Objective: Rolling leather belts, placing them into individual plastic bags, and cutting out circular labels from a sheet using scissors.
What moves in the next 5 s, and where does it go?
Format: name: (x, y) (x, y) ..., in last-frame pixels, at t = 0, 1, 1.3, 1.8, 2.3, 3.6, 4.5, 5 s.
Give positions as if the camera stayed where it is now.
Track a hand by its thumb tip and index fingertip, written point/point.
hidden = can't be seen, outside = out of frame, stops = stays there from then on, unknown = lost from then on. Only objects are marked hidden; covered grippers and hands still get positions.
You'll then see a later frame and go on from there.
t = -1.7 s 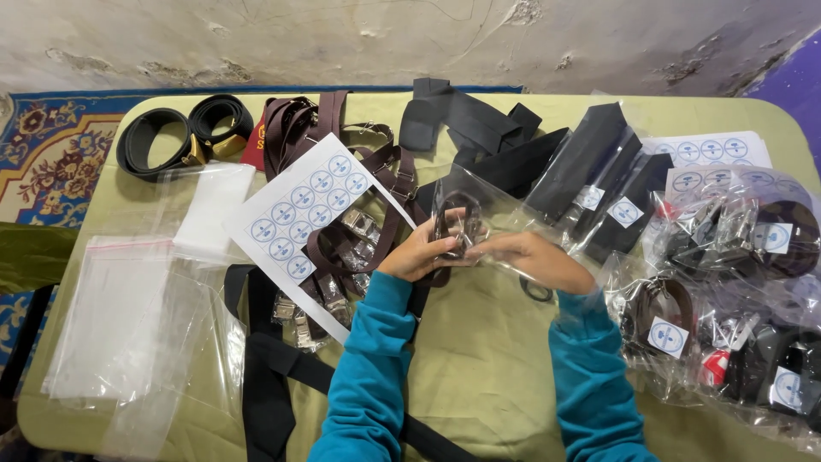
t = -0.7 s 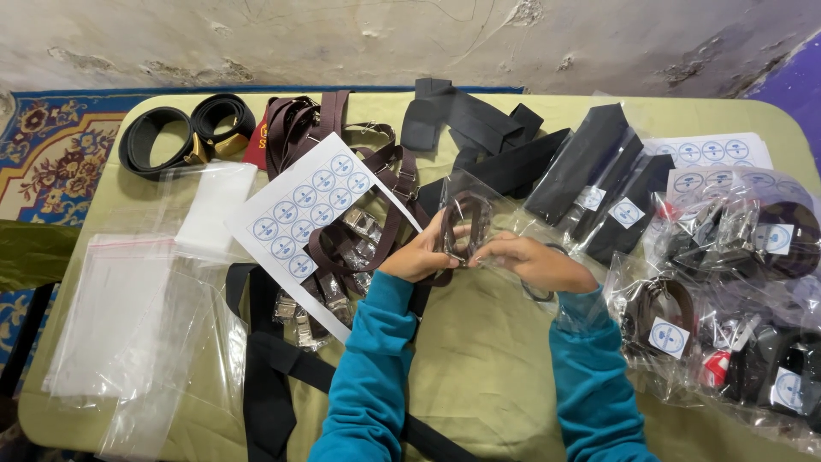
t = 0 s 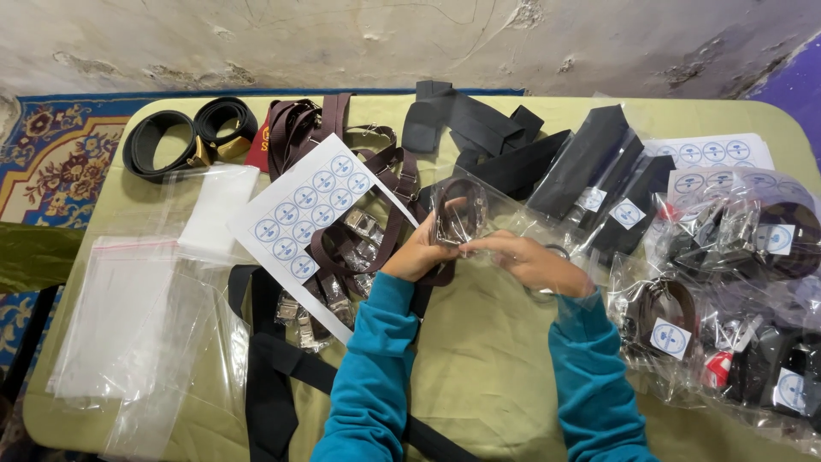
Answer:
rolled brown belt: (459, 213) (457, 217) (459, 218) (462, 216) (460, 227) (435, 220) (444, 238) (453, 242)
clear plastic bag: (512, 235) (510, 236) (511, 235) (512, 232) (511, 229) (506, 214) (514, 236) (528, 250)
left hand: (462, 255)/(459, 192) (464, 256)/(464, 197) (455, 263)/(462, 195) (446, 224)/(463, 195) (459, 238)/(462, 207) (443, 231)/(448, 190) (450, 246)/(463, 220) (455, 256)/(476, 226)
right hand: (495, 258)/(462, 244) (488, 247)/(464, 250) (494, 242)/(464, 245) (506, 239)/(482, 246) (518, 233)/(481, 210) (580, 223)/(576, 217) (594, 239)/(590, 207) (600, 202)/(613, 174)

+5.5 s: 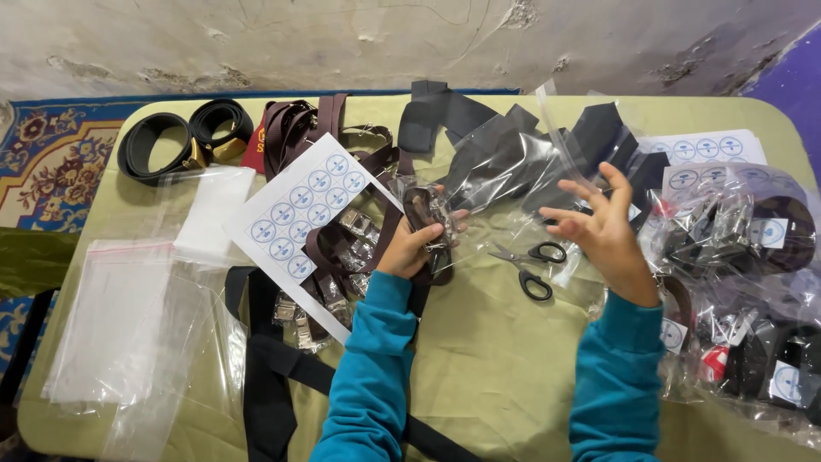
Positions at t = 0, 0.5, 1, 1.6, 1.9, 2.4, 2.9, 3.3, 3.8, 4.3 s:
rolled brown belt: (427, 216) (429, 212) (458, 229) (481, 222) (467, 221) stops
clear plastic bag: (498, 177) (480, 170) (508, 188) (525, 180) (522, 160) stops
label sheet with one paper strip: (726, 182) (726, 182) (726, 182) (726, 182) (726, 182) (742, 183) (776, 183) (768, 166) (819, 145) outside
left hand: (441, 226)/(438, 185) (432, 222)/(440, 184) (418, 207)/(430, 202) (428, 205)/(439, 191) (441, 217)/(437, 188) (438, 222)/(436, 189) (417, 216)/(431, 182) (418, 220)/(416, 172) (422, 223)/(405, 174) (410, 221)/(393, 176)
right hand: (568, 221)/(606, 165) (560, 199)/(552, 190) (582, 211)/(573, 199) (613, 201)/(636, 182) (612, 196)/(643, 174) (643, 194)/(661, 176) (685, 185)/(734, 165) (714, 174)/(793, 148) (749, 159)/outside outside

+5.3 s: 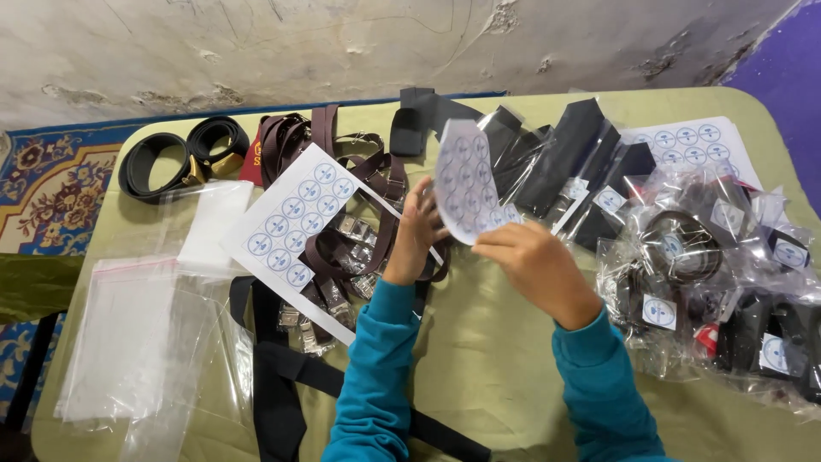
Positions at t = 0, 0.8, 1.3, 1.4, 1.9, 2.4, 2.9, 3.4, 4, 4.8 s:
black-handled scissors: (528, 261) (528, 261) (521, 266) (517, 271) (557, 239) (668, 207) (529, 224) (607, 218) (570, 214) (564, 221)
label sheet with one paper strip: (468, 184) (450, 218) (412, 208) (431, 216) (439, 216) (435, 249) (472, 283) (529, 248) (517, 285) (517, 285)
label sheet with two paper strips: (293, 219) (293, 219) (293, 219) (293, 219) (293, 219) (293, 219) (293, 219) (282, 219) (284, 191) (452, 209)
left hand: (416, 204)/(427, 174) (415, 214)/(412, 192) (385, 209)/(371, 185) (399, 212)/(392, 188) (406, 212)/(402, 190) (411, 230)/(414, 211) (445, 280)/(456, 248) (324, 218)/(319, 215) (297, 232)/(271, 226) (444, 238)/(420, 179)
right hand: (495, 246)/(477, 248) (563, 257)/(562, 236) (526, 277)/(529, 238) (522, 277)/(520, 236) (563, 258)/(560, 216) (632, 203)/(683, 158) (522, 236)/(529, 197) (593, 230)/(604, 191) (581, 234)/(573, 202) (530, 218)/(549, 186)

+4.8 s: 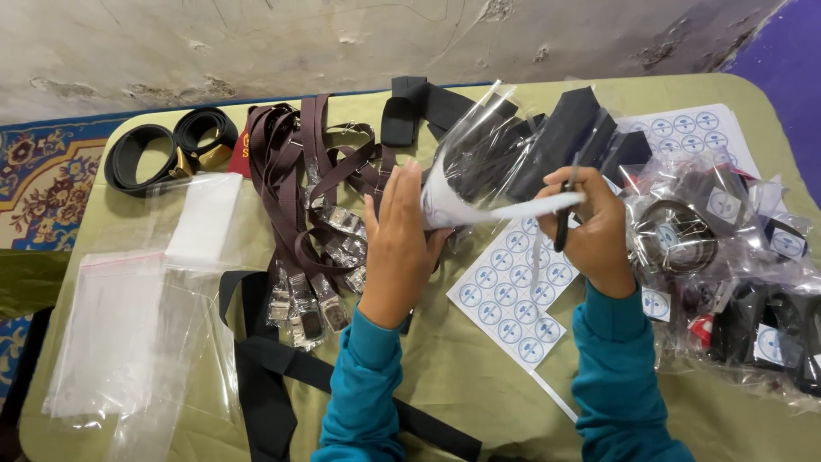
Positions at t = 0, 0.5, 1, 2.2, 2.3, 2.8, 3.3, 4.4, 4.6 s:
black-handled scissors: (564, 212) (694, 59) (769, 122) (543, 180) (527, 194) (514, 238) (511, 245) (463, 274) (465, 271)
label sheet with one paper strip: (513, 287) (513, 287) (513, 287) (441, 197) (410, 189) (448, 196) (461, 164) (440, 162) (438, 162)
label sheet with two paper strips: (452, 199) (579, 36) (694, 132) (678, 128) stops
left hand: (443, 228)/(420, 168) (425, 222)/(393, 164) (411, 223)/(377, 162) (412, 220)/(416, 202) (389, 211)/(392, 203) (357, 239)/(407, 203) (465, 245)/(428, 211) (437, 227)/(418, 210) (435, 227)/(416, 212)
right hand: (530, 209)/(550, 178) (662, 69)/(686, 37) (762, 135)/(769, 127) (507, 201)/(521, 142) (496, 209)/(512, 162) (498, 233)/(508, 216) (485, 240)/(502, 230) (452, 285)/(454, 285) (452, 283)/(453, 283)

